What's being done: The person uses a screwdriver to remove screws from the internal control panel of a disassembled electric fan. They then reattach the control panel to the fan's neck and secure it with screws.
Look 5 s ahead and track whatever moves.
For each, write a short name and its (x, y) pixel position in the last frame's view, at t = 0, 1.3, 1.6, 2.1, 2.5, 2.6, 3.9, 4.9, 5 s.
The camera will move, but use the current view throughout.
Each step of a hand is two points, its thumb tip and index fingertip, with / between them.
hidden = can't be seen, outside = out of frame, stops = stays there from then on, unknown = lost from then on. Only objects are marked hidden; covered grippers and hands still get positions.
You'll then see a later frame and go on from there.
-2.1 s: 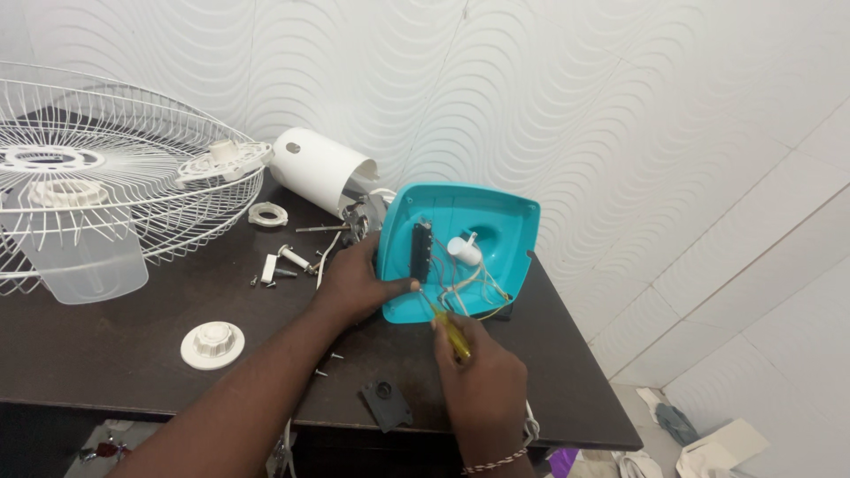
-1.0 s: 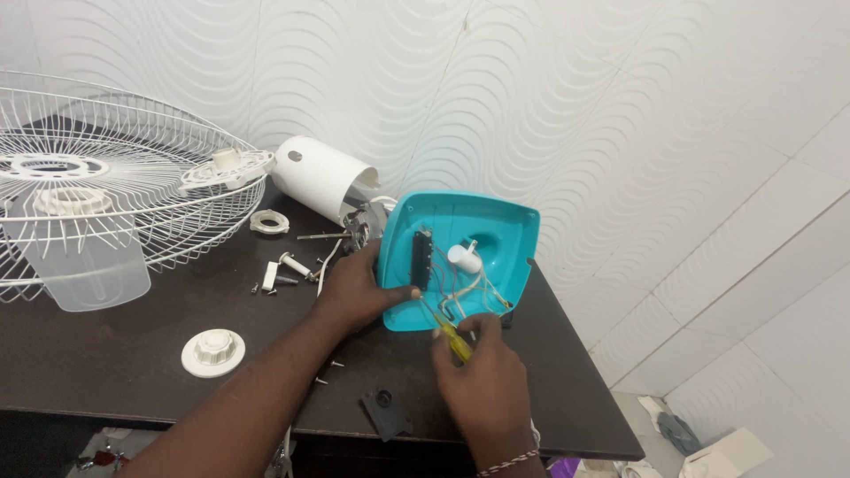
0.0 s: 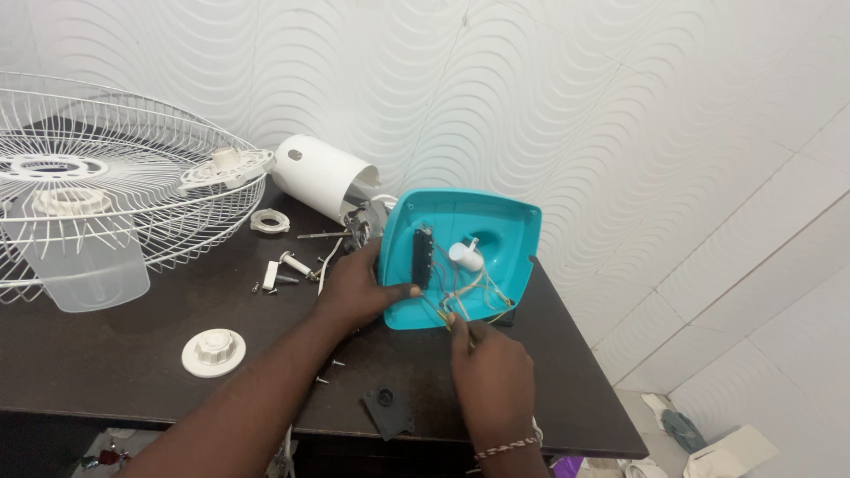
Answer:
yellow-handled screwdriver: (448, 320) (448, 326) (442, 320) (439, 316) (435, 319) (437, 317) (406, 340) (413, 346) (413, 346)
left hand: (416, 296)/(399, 253) (416, 289)/(396, 254) (416, 290)/(396, 250) (415, 288)/(395, 252) (415, 287)/(398, 251) (415, 287)/(398, 251) (387, 237)/(372, 243) (330, 363)/(348, 357) (336, 368)/(351, 361)
right hand: (453, 322)/(462, 344) (441, 326)/(456, 321) (447, 318)/(449, 340) (443, 314)/(443, 340) (436, 317)/(446, 322) (439, 313)/(445, 322) (406, 343)/(410, 333) (426, 323)/(436, 333) (427, 325)/(435, 335)

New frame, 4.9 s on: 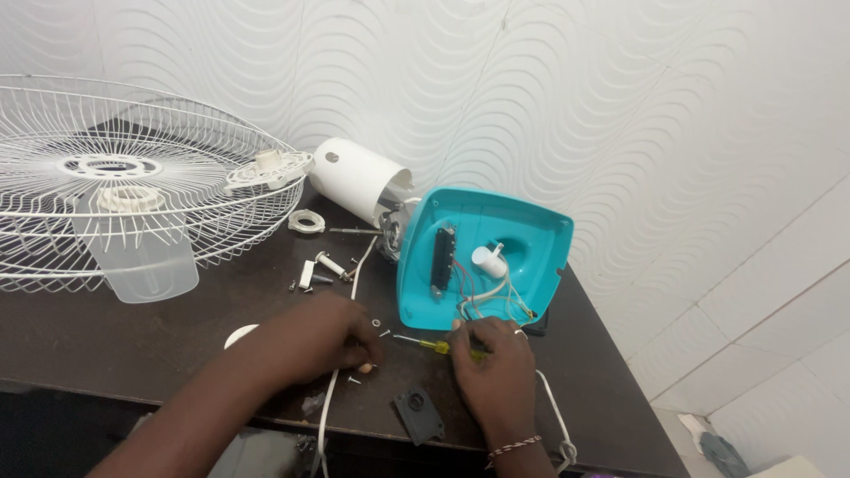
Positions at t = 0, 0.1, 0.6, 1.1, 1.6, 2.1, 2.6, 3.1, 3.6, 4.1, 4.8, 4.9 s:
small silver screw: (371, 365) (375, 366) (442, 324) (453, 326) (447, 337) (454, 334) (443, 275) (447, 276) (449, 275) (447, 273) (464, 266) (459, 263)
left hand: (359, 363)/(377, 358) (365, 368)/(379, 363) (433, 318)/(437, 297) (442, 322)/(444, 302) (439, 257)/(410, 200) (435, 259)/(406, 213) (422, 260)/(438, 230) (432, 263)/(439, 237) (424, 266)/(445, 229) (436, 270)/(443, 230) stops
right hand: (454, 328)/(464, 338) (455, 330)/(463, 340) (434, 345)/(446, 325) (454, 337)/(458, 329) (446, 343)/(452, 341) (452, 338)/(461, 335) (439, 285)/(452, 286) (442, 284)/(453, 282) (446, 280)/(455, 280) (442, 277)/(453, 277) (461, 271)/(468, 272) (456, 268)/(462, 268)

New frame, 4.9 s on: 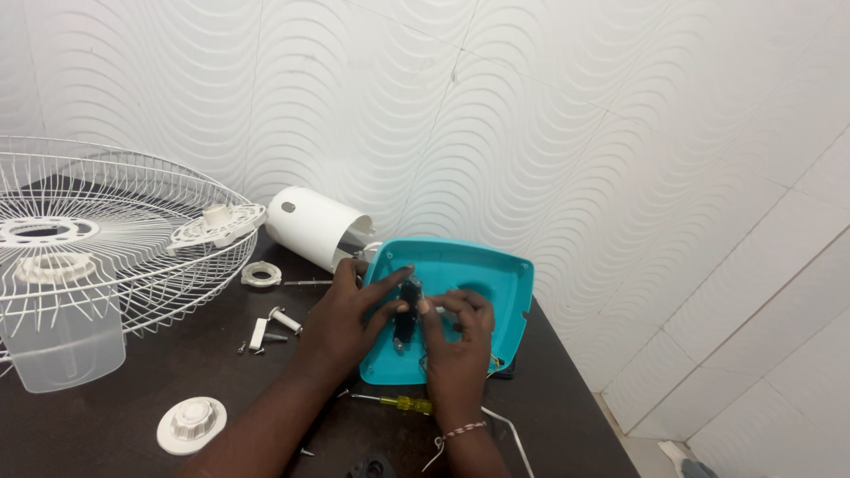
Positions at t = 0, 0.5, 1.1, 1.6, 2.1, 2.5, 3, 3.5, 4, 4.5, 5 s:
small silver screw: (422, 300) (416, 283) (419, 296) (402, 323) (338, 398) (326, 403) stops
small silver screw: (242, 347) (242, 347) (242, 347) (242, 347) (242, 347) (242, 347) (283, 341) (325, 336) (369, 330) (408, 314) (422, 301)
left hand: (403, 308)/(409, 267) (404, 308)/(409, 271) (403, 309)/(409, 269) (402, 311)/(407, 267) (322, 253)/(351, 270) (299, 244)/(333, 268) (253, 306)/(273, 282) (260, 337)/(260, 337) (363, 341)/(361, 326) (391, 292)/(384, 279) (418, 285)/(422, 262)
right hand: (420, 305)/(427, 304) (416, 290)/(419, 292) (415, 304)/(423, 302) (400, 335)/(411, 329) (345, 406)/(348, 394) (347, 394)/(350, 382) (359, 376)/(361, 368) (361, 374)/(363, 367) (375, 345)/(377, 321) (409, 322)/(418, 309) (418, 312)/(428, 309)

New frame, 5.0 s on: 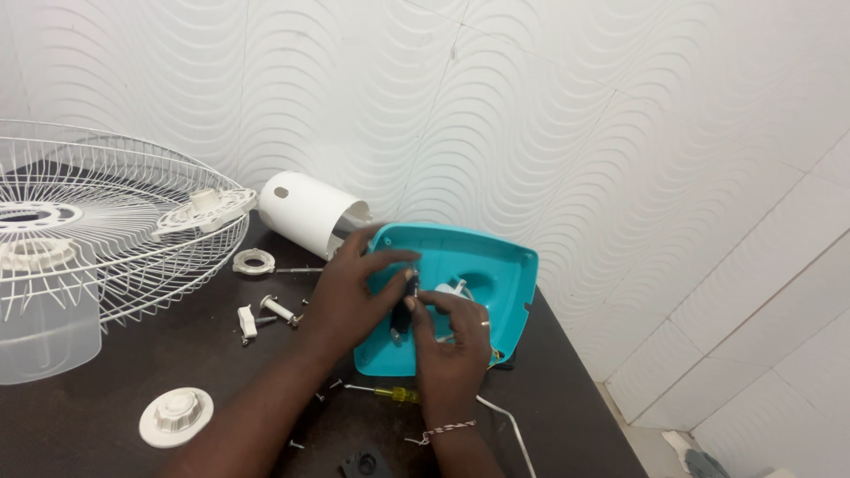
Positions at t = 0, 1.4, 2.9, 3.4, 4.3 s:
small silver screw: (413, 292) (406, 271) stops
left hand: (411, 276)/(415, 252) (403, 276)/(404, 255) stops
right hand: (411, 304)/(421, 300) (413, 281)/(417, 273) (406, 268)/(409, 269) (413, 279)/(418, 264) (413, 403)/(405, 385)

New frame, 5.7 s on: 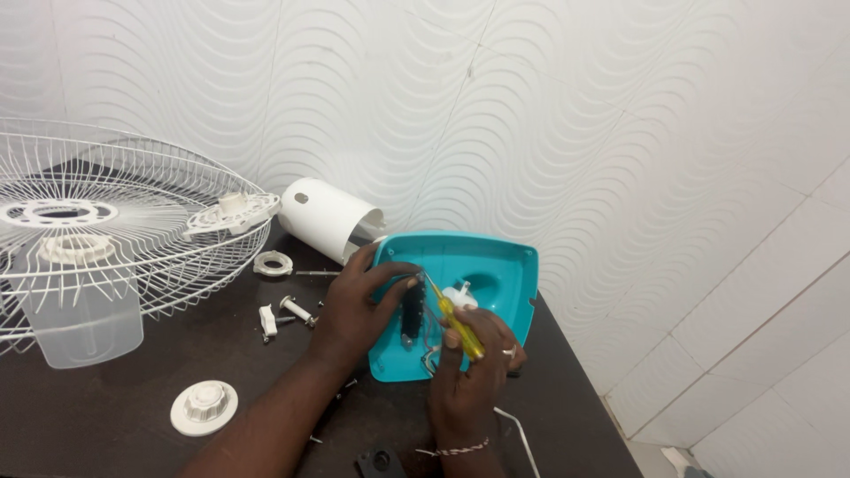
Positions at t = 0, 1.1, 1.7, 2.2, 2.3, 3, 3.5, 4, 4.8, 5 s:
yellow-handled screwdriver: (453, 320) (456, 325) (452, 325) (445, 325) (450, 326) (448, 326) (449, 324) (441, 321) (432, 297) (443, 291)
right hand: (448, 330)/(455, 311) (454, 337)/(460, 318) (447, 335)/(457, 318) (437, 337)/(447, 321) (445, 339)/(453, 322) (443, 338)/(449, 323) (439, 324)/(457, 319) (428, 316)/(440, 302) (420, 301)/(432, 276) (443, 299)/(452, 270)

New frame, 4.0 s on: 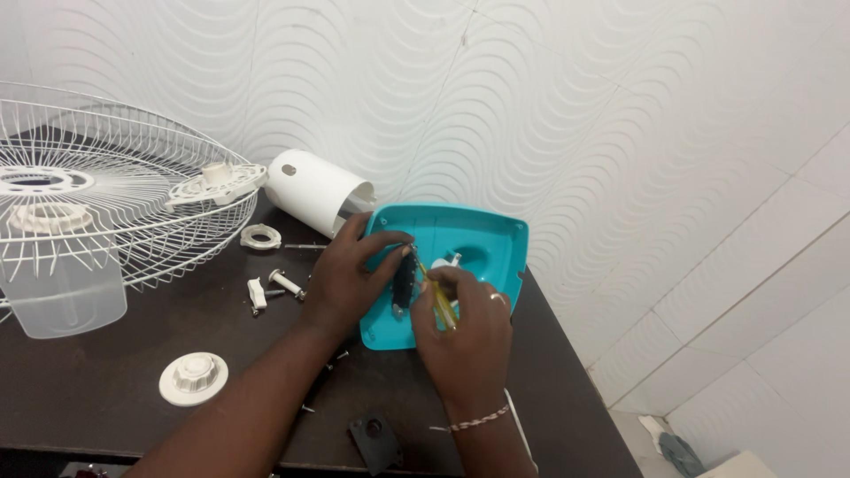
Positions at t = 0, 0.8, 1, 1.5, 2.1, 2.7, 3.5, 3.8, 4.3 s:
teal plastic fan base: (444, 275) (441, 275) (441, 273) (439, 275) (441, 275) (440, 275) (431, 258) (426, 247) (423, 244)
yellow-handled screwdriver: (436, 291) (427, 265) (439, 260) (442, 260) (445, 260) (440, 256) (425, 257) (402, 244) (395, 246)
small silver screw: (412, 246) (410, 247) (409, 245) (407, 244) (407, 245) (406, 246) (396, 234) (385, 229) (384, 229)
left hand: (404, 255)/(407, 237) (402, 253)/(405, 234) (401, 254)/(404, 235) (402, 253)/(403, 231) (402, 253)/(402, 233) (407, 252)/(406, 227) (395, 244)/(394, 221) (382, 238)/(382, 216) (379, 237)/(378, 215)
right hand: (422, 287)/(435, 273) (414, 272)/(426, 247) (437, 270)/(447, 242) (427, 256)/(452, 264) (433, 261)/(455, 264) (427, 257)/(443, 249) (414, 256)/(428, 252) (393, 249)/(414, 265) (393, 258)/(407, 249)

